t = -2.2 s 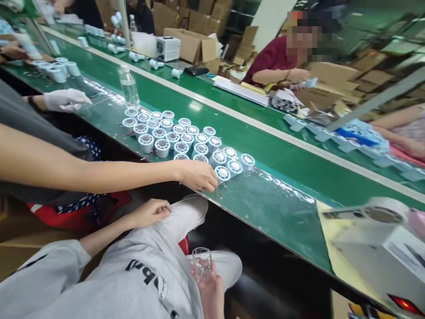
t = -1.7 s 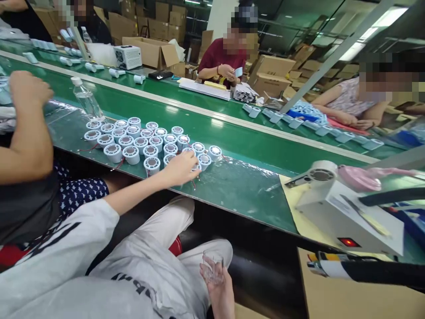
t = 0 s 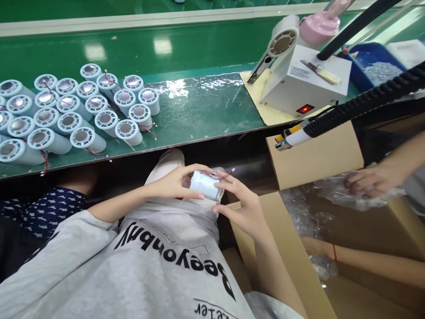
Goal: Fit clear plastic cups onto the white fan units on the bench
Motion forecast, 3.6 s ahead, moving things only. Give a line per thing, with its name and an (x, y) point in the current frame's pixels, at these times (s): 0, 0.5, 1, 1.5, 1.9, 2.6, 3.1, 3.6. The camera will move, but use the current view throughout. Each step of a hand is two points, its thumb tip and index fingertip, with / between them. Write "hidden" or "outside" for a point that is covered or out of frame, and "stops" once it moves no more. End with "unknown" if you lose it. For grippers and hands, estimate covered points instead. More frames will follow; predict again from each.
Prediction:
white fan unit: (205, 185) (193, 204) (197, 193) (202, 187) (202, 189) (248, 165) (258, 155) (258, 150)
clear plastic cup: (216, 186) (210, 209) (213, 202) (218, 195) (218, 197) (251, 174) (260, 163) (260, 160)
left hand: (205, 201)/(215, 174) (188, 225)/(212, 192) (185, 212)/(216, 182) (189, 206)/(220, 176) (191, 206)/(220, 177) (245, 174)/(263, 157) (257, 163)/(267, 148) (260, 158)/(271, 145)
right hand: (213, 202)/(213, 188) (199, 223)/(207, 198) (206, 207)/(213, 188) (224, 182)/(213, 189) (226, 177)/(206, 193) (255, 167)/(243, 166) (264, 157)/(251, 156) (265, 153)/(251, 153)

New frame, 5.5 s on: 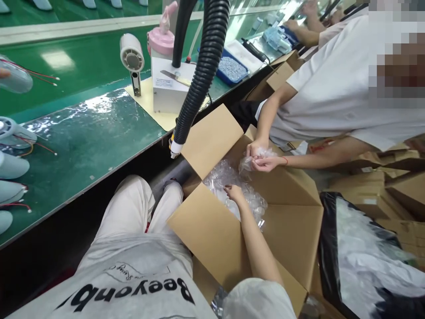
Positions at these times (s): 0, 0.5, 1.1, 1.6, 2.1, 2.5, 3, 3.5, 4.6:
white fan unit: hidden hidden (70, 232) (108, 243) (108, 246) (108, 253) (109, 254) (111, 255) (108, 252)
clear plastic cup: hidden hidden (151, 218) (141, 230) (142, 229) (146, 234) (147, 234) (150, 234) (144, 235)

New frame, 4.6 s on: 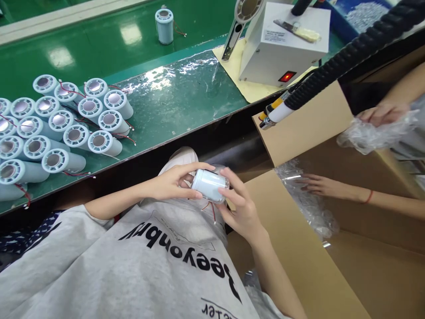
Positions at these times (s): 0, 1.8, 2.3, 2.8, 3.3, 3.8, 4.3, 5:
white fan unit: (210, 185) (155, 28) stops
white fan unit: (97, 90) hidden (88, 70) (154, 161) (193, 185) (198, 178) (204, 180) (254, 133)
clear plastic cup: hidden hidden hidden (332, 205) (220, 174) (212, 182) (218, 183) (256, 144)
left hand: (204, 200)/(218, 170) (127, 88)/(115, 83) (96, 57)/(102, 69) (170, 139)/(171, 154) (203, 182)/(204, 185) (202, 195)/(210, 171) (203, 198)/(216, 169) (254, 141)/(254, 126)

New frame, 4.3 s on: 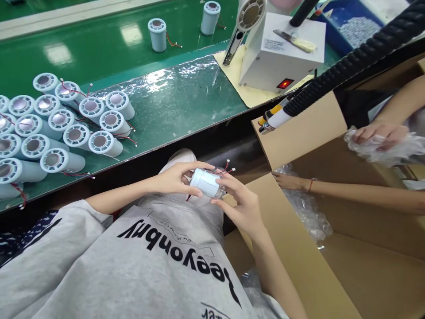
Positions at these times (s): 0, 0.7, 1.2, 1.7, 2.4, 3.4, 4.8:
white fan unit: (205, 183) (252, 138) (230, 165) (218, 184) (217, 188) (216, 185) (141, 23)
clear plastic cup: (218, 186) (255, 148) (241, 172) (236, 192) (233, 194) (229, 189) hidden
left hand: (203, 200)/(217, 171) (253, 145)/(253, 131) (219, 181)/(239, 154) (208, 204)/(236, 172) (205, 207)/(232, 176) (211, 202)/(227, 169) (150, 34)/(118, 30)
right hand: (211, 198)/(214, 181) (245, 152)/(256, 144) (227, 182)/(237, 167) (228, 201)/(232, 178) (241, 180)/(222, 185) (218, 202)/(223, 185) (268, 174)/(269, 173)

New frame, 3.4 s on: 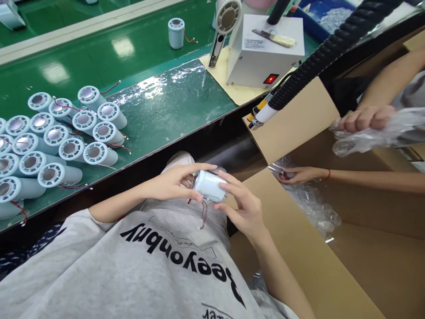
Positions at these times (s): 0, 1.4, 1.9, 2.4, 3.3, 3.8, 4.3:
white fan unit: (211, 185) (124, 39) (125, 49) stops
white fan unit: (91, 97) (91, 97) (88, 101) (154, 162) (201, 183) (203, 182) (231, 149)
clear plastic cup: hidden hidden hidden (269, 184) (217, 186) (219, 185) (238, 159)
left hand: (206, 203)/(220, 168) (135, 47)/(106, 46) (105, 112)/(99, 103) (160, 136)/(164, 153) (201, 201)/(212, 172) (202, 200)/(216, 167) (231, 157)/(233, 139)
right hand: (214, 202)/(216, 185) (267, 169)/(269, 168) unknown

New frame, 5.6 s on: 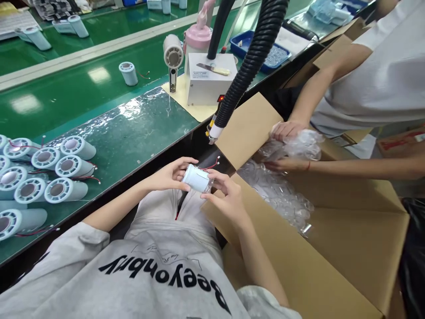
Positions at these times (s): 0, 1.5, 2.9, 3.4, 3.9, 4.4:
white fan unit: (197, 178) (176, 185) (166, 192) (172, 197) (172, 204) (174, 204)
clear plastic cup: hidden hidden (179, 195) (184, 197) (186, 204) (187, 203)
left hand: (193, 191)/(199, 165) (183, 185)/(179, 178) (175, 207)/(177, 184) (170, 211)/(178, 182) (168, 223)/(182, 190) (168, 223)/(182, 190)
right hand: (199, 195)/(206, 178) (250, 173)/(251, 174) (177, 196)/(181, 201) (178, 209)/(177, 196) (180, 217)/(181, 196) (182, 209)/(183, 193)

